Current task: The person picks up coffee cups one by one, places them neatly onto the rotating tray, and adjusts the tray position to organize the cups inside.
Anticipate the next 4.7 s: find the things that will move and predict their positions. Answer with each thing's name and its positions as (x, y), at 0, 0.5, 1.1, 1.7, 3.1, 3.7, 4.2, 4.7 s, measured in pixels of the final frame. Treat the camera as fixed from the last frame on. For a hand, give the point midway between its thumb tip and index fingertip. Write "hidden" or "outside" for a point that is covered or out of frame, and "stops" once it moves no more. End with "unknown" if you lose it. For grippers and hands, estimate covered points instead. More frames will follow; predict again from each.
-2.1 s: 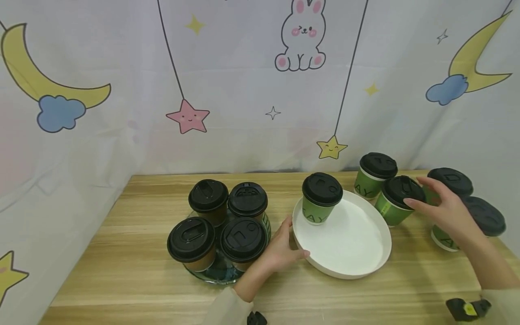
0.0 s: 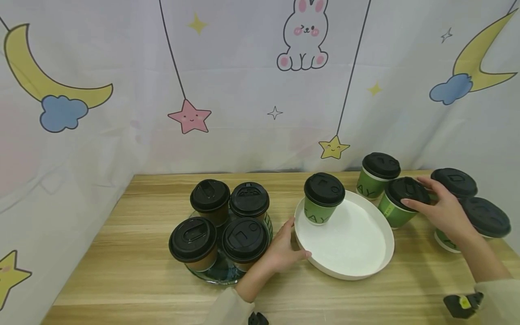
green coffee cup with black lid: (402, 201) (406, 203) (409, 202) (404, 205) (406, 205) (415, 203) (419, 200) (404, 203)
right hand: (404, 186) (409, 186) (413, 185) (410, 187) (406, 188) (419, 185) (423, 182) (409, 185)

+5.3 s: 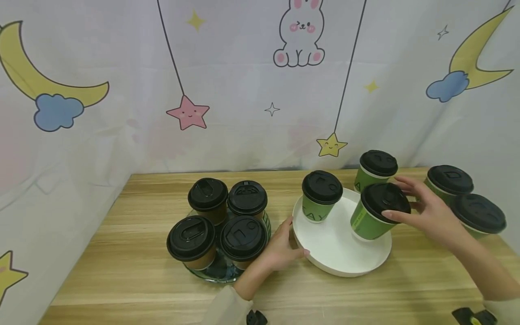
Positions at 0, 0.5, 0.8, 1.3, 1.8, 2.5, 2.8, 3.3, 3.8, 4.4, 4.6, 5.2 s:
green coffee cup with black lid: (379, 210) (362, 221) (352, 226) (339, 230) (334, 232) (334, 232) (334, 233) (333, 232) (331, 231) (328, 228) (328, 228) (324, 224)
right hand: (383, 194) (364, 203) (353, 208) (339, 211) (331, 214) (331, 216) (334, 215) (351, 205) (367, 206) (380, 207) (385, 207) (404, 206)

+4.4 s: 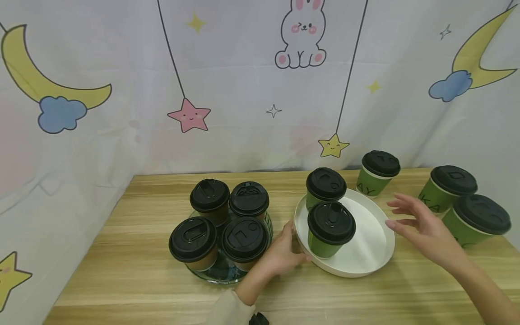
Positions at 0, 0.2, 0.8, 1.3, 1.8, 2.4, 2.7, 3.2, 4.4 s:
green coffee cup with black lid: (325, 191) (325, 191) (328, 188) (331, 186) (342, 186) (350, 189) (354, 190) stops
green coffee cup with black lid: (330, 229) (330, 229) (326, 225) (323, 222) (318, 212) (317, 205) (318, 202) stops
right hand: (382, 208) (388, 208) (407, 207) (419, 203) (428, 199) (453, 200) (470, 198) (481, 201) (476, 203)

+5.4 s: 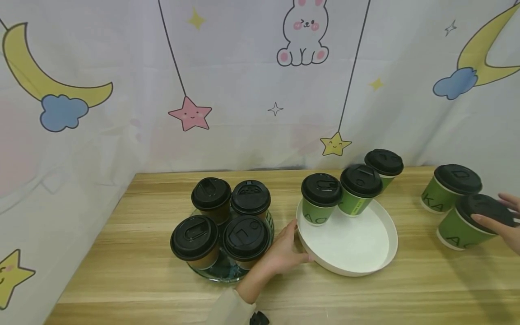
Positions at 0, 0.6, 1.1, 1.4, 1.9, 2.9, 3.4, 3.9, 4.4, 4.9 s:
green coffee cup with black lid: (474, 222) (473, 219) (469, 215) (460, 214) (442, 213) (409, 215) (396, 219) (384, 224) (365, 228) (350, 231)
right hand: (480, 203) (482, 197) (477, 193) (468, 192) (449, 191) (411, 196) (397, 202) (383, 207) (364, 209) (348, 213)

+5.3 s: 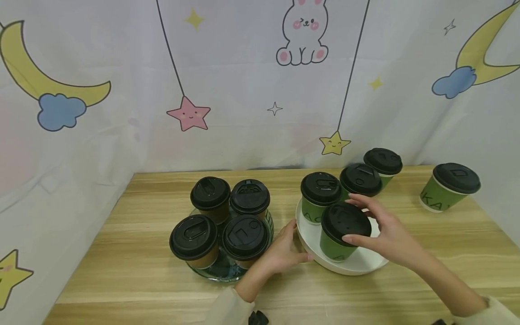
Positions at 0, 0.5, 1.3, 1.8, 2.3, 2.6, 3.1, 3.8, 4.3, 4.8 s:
green coffee cup with black lid: (359, 184) (359, 184) (359, 184) (359, 184) (361, 190) (363, 191) (365, 192) (372, 197) (375, 199) (378, 202)
green coffee cup with black lid: (319, 198) (319, 198) (319, 198) (319, 198) (321, 193) (321, 192) (323, 190) (328, 185) (331, 184) (335, 182)
green coffee cup with black lid: (344, 231) (339, 232) (338, 233) (338, 234) (335, 231) (333, 230) (331, 228) (324, 221) (323, 219) (320, 214)
right hand: (341, 214) (336, 214) (336, 218) (351, 212) (365, 207) (371, 205) (381, 200) (399, 194) (413, 190) (426, 184)

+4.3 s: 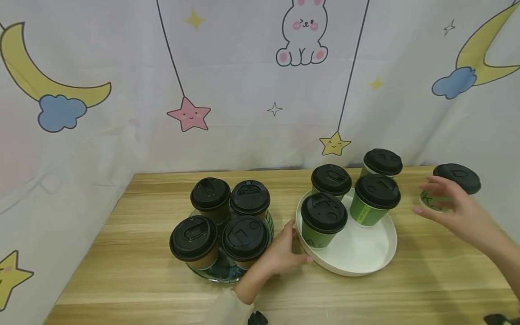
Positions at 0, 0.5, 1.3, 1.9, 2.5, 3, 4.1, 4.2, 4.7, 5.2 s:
right hand: (413, 190) (426, 185) (444, 178) (450, 173) (458, 170) (456, 171) (455, 171) (455, 171) (457, 174) (457, 177)

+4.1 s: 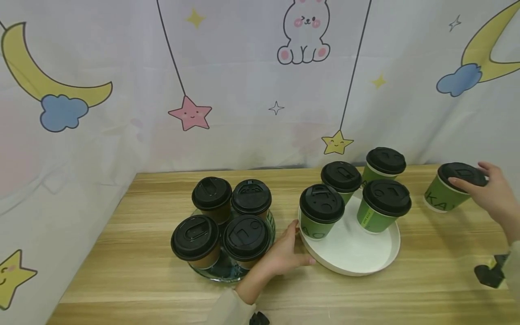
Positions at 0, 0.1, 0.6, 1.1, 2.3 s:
green coffee cup with black lid: (454, 187) (455, 187) (455, 190) (454, 193) (448, 207)
right hand: (460, 169) (460, 169) (462, 172) (462, 176) (456, 185)

